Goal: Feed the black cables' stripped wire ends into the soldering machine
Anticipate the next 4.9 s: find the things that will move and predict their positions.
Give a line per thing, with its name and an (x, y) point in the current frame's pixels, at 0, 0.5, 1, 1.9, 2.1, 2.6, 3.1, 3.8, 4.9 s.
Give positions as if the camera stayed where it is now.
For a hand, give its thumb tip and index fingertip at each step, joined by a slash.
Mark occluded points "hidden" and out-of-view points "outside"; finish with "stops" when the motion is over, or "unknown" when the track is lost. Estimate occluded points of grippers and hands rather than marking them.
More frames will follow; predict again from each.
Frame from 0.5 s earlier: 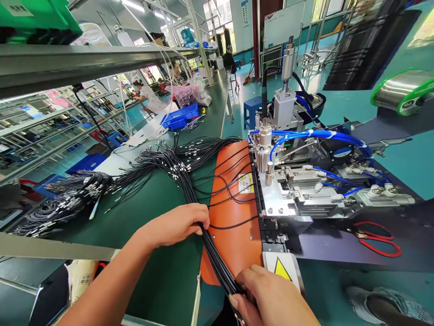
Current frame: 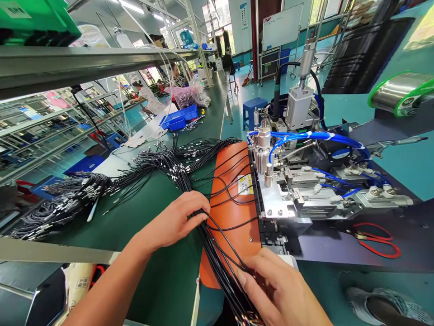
left hand: (207, 215)/(210, 217) (279, 264)/(280, 258) (278, 249)/(278, 257) (278, 249)/(275, 257) (278, 249)/(273, 258) (277, 249)/(273, 257) (279, 251)/(275, 258) (279, 253)/(278, 260) (280, 250)/(282, 256)
right hand: (245, 276)/(241, 283) (295, 269)/(288, 255) (306, 263)/(303, 248) (300, 264)/(292, 249) (301, 266)/(294, 248) (306, 266)/(302, 250) (296, 244)/(292, 242) (299, 244)/(299, 257) (299, 242)/(305, 265)

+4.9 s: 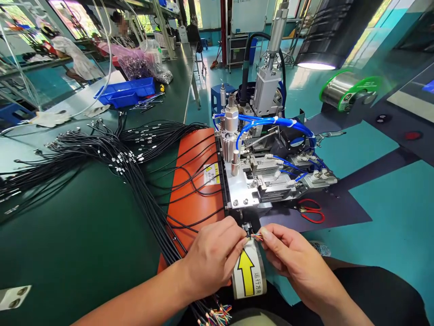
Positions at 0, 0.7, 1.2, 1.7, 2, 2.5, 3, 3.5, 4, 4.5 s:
left hand: (245, 241)/(247, 246) (244, 243)/(245, 245) (227, 236)/(243, 228) (227, 234)/(240, 228) (227, 234)/(241, 228) (228, 234)/(240, 227) (229, 235)/(240, 228) stops
right hand: (262, 229)/(266, 250) (260, 229)/(259, 243) (255, 223)/(254, 232) (254, 222)/(253, 229) (254, 223)/(253, 230) (253, 222)/(253, 231) (253, 221)/(252, 231) (261, 229)/(256, 224) (257, 229)/(250, 222) (258, 228)/(253, 224)

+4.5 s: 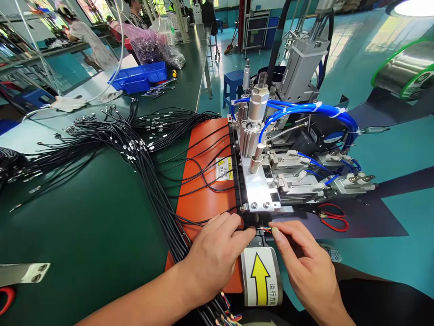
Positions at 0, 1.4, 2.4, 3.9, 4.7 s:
bundle of black cables: (170, 224) (170, 224) (170, 224) (170, 224) (168, 240)
left hand: (246, 239)/(256, 232) (247, 244)/(257, 233) (249, 246)/(266, 230) (243, 240)/(245, 239) (180, 225)/(196, 229)
right hand: (275, 233)/(269, 228) (269, 225)/(268, 235) (271, 228)/(267, 238) (269, 224)/(268, 233) (208, 274)/(204, 277)

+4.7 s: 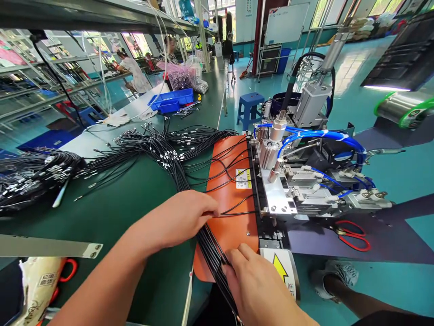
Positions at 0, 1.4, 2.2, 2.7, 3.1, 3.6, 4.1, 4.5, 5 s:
bundle of black cables: (201, 232) (197, 222) stops
black cable with stripped wire ends: (209, 231) (220, 212) (218, 215) stops
left hand: (213, 218)/(225, 224) (283, 244)/(281, 246) (278, 241)/(277, 245) (275, 239)/(273, 244) (275, 239)/(271, 245) (274, 239)/(271, 245) (273, 238)/(271, 243) (274, 239)/(272, 245) (269, 236)/(278, 237)
right hand: (232, 267)/(228, 270) (304, 252)/(302, 239) (305, 257)/(301, 242) (299, 258)/(292, 244) (300, 259)/(292, 244) (289, 250)/(284, 249) (294, 238)/(287, 234) (289, 235)/(283, 233) (289, 230)/(284, 235)

